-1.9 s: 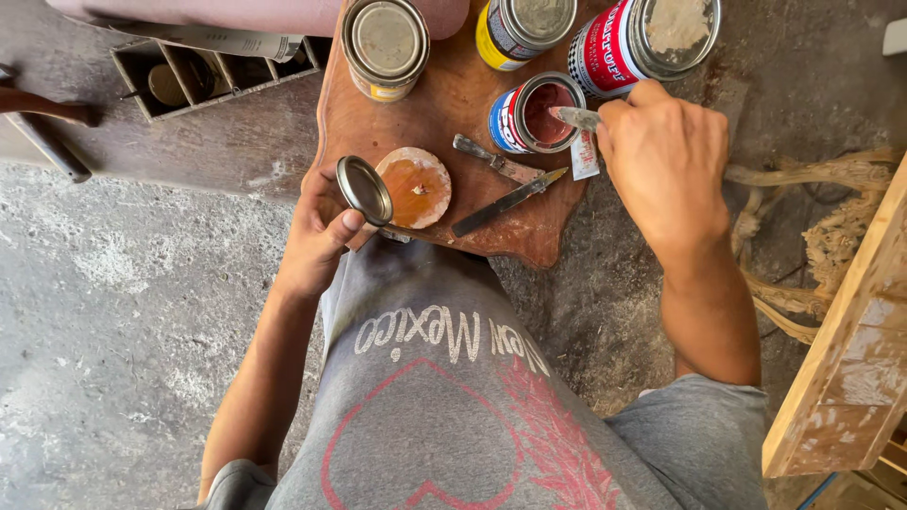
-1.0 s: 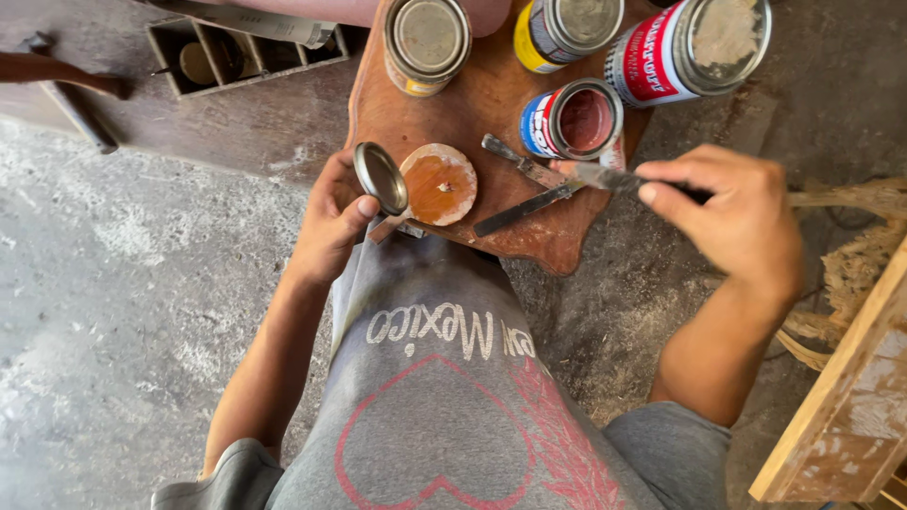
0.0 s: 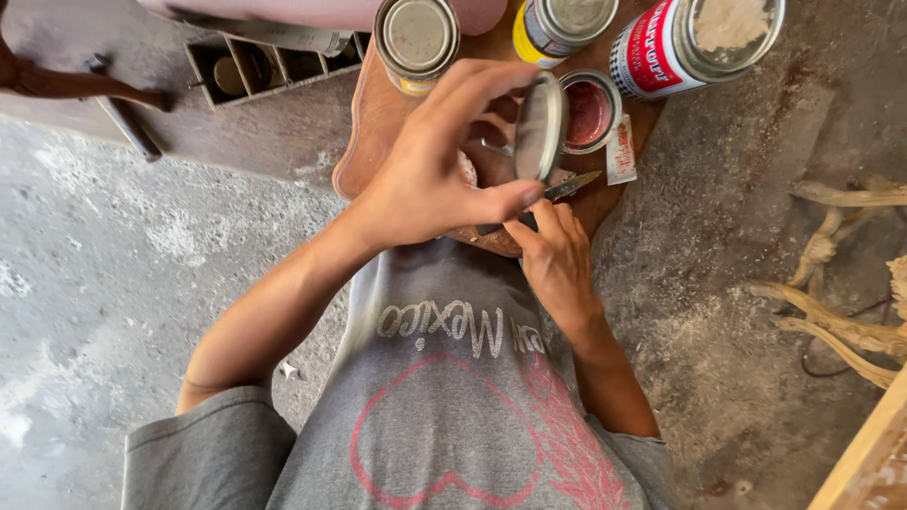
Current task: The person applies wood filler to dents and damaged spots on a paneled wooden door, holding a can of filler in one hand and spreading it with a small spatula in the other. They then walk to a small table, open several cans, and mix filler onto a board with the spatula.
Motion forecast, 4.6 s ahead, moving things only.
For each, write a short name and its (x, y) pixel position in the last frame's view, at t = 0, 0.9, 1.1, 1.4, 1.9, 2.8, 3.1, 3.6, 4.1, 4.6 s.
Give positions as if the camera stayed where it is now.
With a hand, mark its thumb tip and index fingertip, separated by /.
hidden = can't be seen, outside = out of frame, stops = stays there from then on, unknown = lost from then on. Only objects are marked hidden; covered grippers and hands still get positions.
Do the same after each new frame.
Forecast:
round metal epoxy can lid: (540, 130) (580, 105) stops
small metal spatula with dark handle: (524, 217) (489, 200) (477, 197) (487, 192) (480, 216) (490, 212) (479, 210) stops
round wooden mixing board with handle: (461, 170) (461, 170) (461, 170) (428, 177) (433, 206) stops
left hand: (526, 196)/(522, 82) (541, 137)/(544, 58) (434, 158)/(414, 123) (393, 213)/(371, 216) (420, 237)/(423, 242) (434, 235)/(434, 244) (436, 236)/(434, 247) (435, 238)/(434, 244) (434, 239)/(431, 247) (433, 243)/(430, 253)
right hand: (521, 232)/(505, 213) (493, 218)/(483, 202) (497, 219)/(485, 204) (513, 214)/(501, 195) (500, 232)/(494, 209) (512, 230)/(492, 218) stops

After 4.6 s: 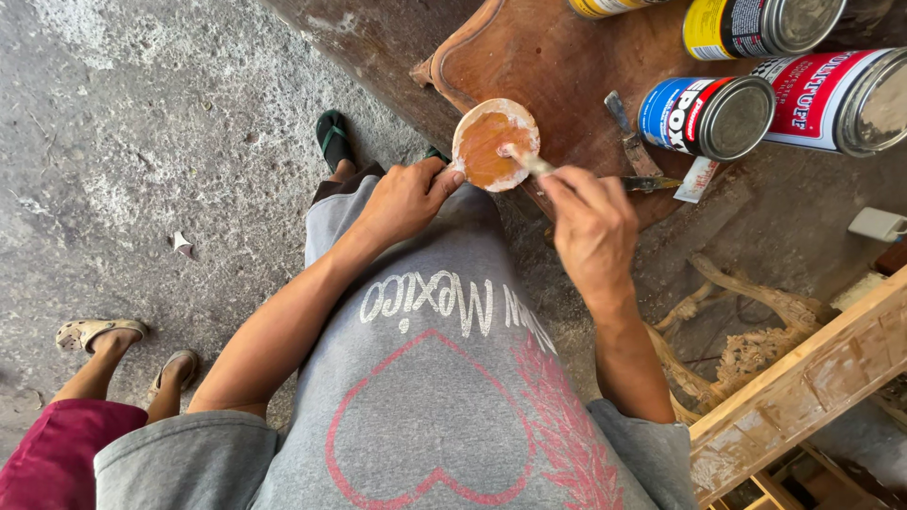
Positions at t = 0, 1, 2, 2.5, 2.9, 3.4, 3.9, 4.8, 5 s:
small metal spatula with dark handle: (537, 166) (527, 178) (539, 173) (531, 167) (532, 172) (539, 175) (540, 171) (523, 132) (479, 98)
round wooden mixing board with handle: (496, 144) (494, 146) (494, 144) (492, 145) (492, 144) (492, 144) (493, 144) (483, 114) (426, 103)
left hand: (460, 175)/(444, 184) (458, 177)/(439, 186) (456, 175)/(440, 183) (455, 175)/(437, 184) (455, 175)/(435, 186) (454, 175)/(433, 188) (454, 174)/(437, 184) (461, 140)/(449, 146) (422, 133)/(422, 142)
right hand: (557, 196)/(545, 178) (552, 203)/(543, 184) (552, 199)/(540, 181) (549, 196)/(537, 178) (557, 200)/(545, 180) (551, 201)/(553, 178) (551, 196)/(552, 171) (542, 144)/(536, 119) (506, 113)/(493, 93)

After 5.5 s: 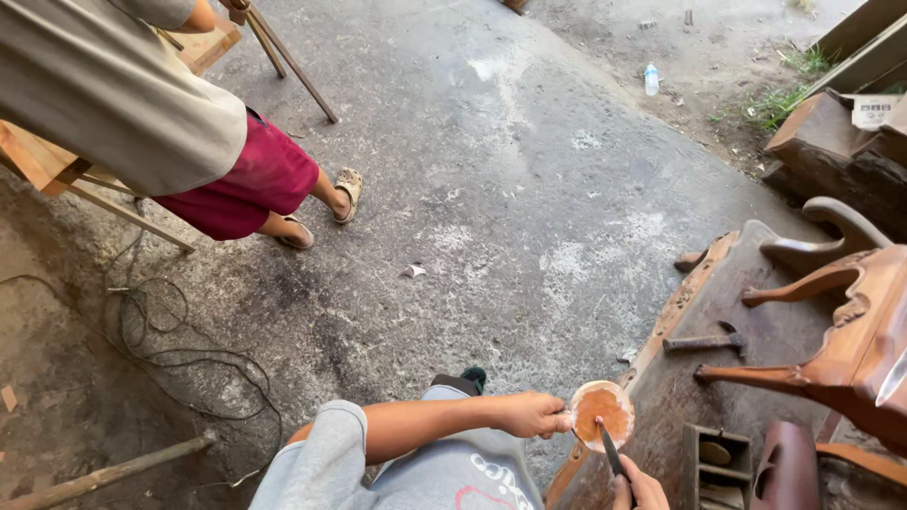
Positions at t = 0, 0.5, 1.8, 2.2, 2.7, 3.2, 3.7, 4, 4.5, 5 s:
small metal spatula with dark handle: (612, 453) (585, 319) (542, 24) outside outside outside outside outside outside outside
round wooden mixing board with handle: (601, 415) (565, 296) (518, 53) (446, 20) outside outside outside outside outside outside
left hand: (572, 426)/(556, 430) (543, 316)/(534, 324) (512, 76)/(506, 96) (449, 38)/(447, 60) outside/(387, 2) outside outside outside outside outside
right hand: (620, 470)/(624, 454) (598, 330)/(596, 313) (566, 31)/(549, 23) outside outside outside outside outside outside outside

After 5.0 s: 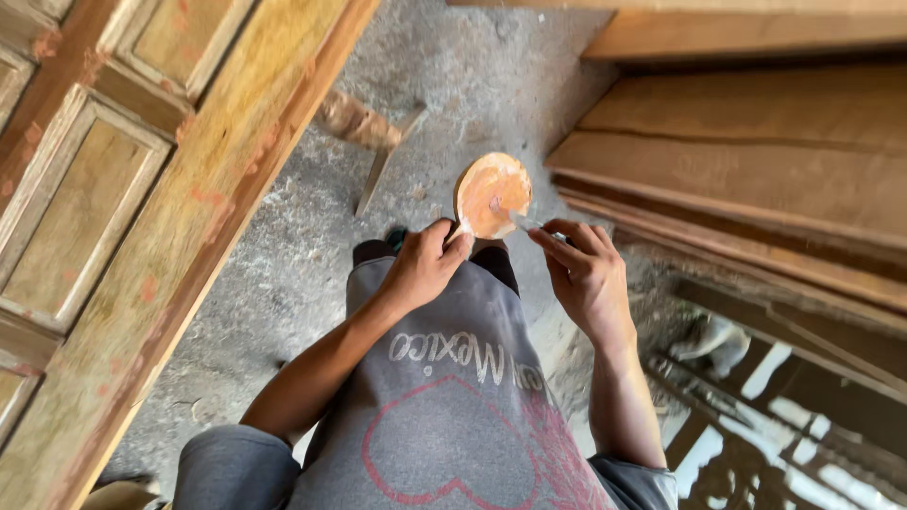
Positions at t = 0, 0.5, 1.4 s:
small metal spatula with dark handle: (526, 224) (568, 60) outside
round wooden mixing board with handle: (493, 195) (515, 69) outside
left hand: (469, 237)/(451, 245) (515, 118)/(499, 138) outside
right hand: (551, 247)/(533, 230) (603, 68)/(580, 54) outside

